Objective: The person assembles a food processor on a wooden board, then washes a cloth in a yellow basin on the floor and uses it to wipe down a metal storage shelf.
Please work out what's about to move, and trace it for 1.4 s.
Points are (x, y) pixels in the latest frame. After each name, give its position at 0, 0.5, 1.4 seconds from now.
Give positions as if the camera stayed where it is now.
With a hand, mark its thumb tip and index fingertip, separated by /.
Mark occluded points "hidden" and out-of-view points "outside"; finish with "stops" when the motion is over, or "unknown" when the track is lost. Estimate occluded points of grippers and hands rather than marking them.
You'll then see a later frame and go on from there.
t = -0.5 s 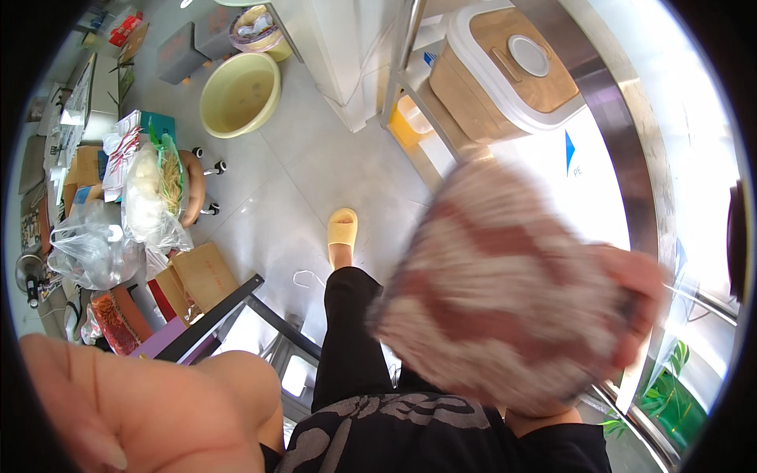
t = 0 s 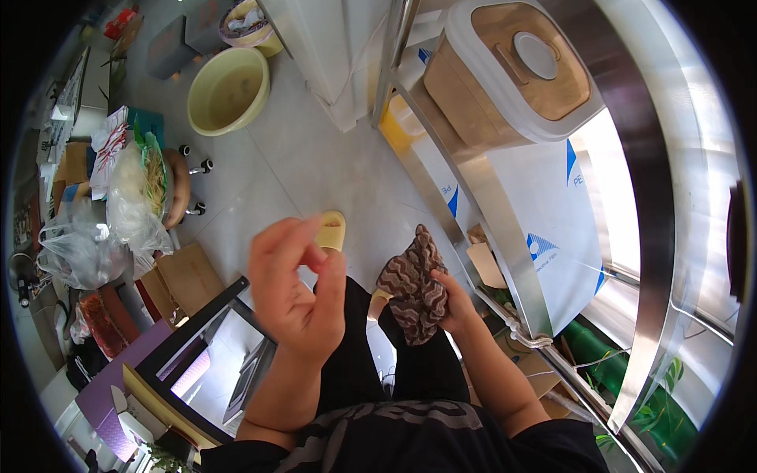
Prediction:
brown wavy-striped cloth: (413, 286) (427, 235) (416, 184)
left hand: (329, 257)/(313, 220) (371, 216)/(369, 202) (274, 136)/(262, 129)
right hand: (435, 272)/(419, 268) (440, 235)/(437, 222) (415, 193)/(423, 178)

